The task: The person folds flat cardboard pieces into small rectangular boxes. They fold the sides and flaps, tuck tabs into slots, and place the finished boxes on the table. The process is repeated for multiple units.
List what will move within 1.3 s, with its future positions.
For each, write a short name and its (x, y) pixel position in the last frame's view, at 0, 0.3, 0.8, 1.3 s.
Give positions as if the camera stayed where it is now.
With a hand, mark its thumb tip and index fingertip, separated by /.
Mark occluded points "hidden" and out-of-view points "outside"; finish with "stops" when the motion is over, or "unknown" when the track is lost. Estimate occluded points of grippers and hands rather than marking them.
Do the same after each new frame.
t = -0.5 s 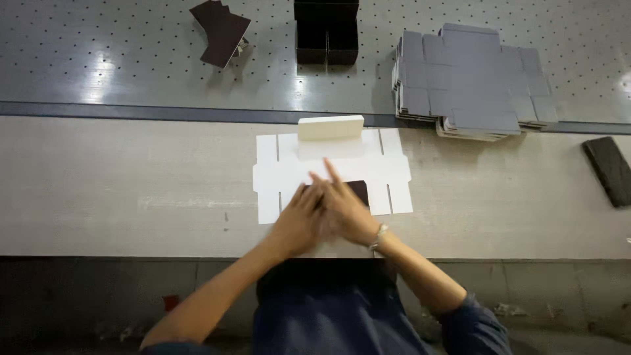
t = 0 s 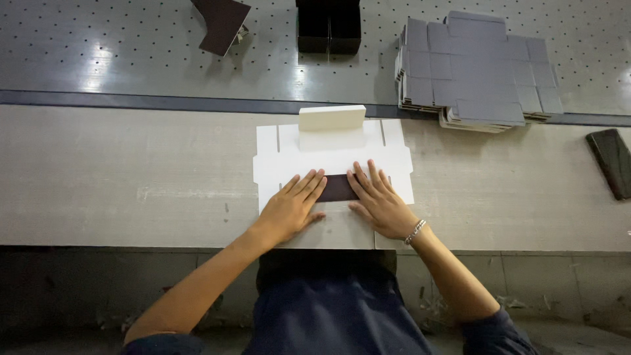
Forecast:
white flat cardboard box blank: (333, 163) (337, 167) (337, 163) (338, 175)
left hand: (328, 217)/(327, 180) (325, 201)/(326, 184) (322, 172)/(341, 156) (347, 196)/(358, 190)
right hand: (348, 206)/(345, 173) (353, 202)/(352, 184) (354, 165)/(353, 155) (370, 147)/(394, 113)

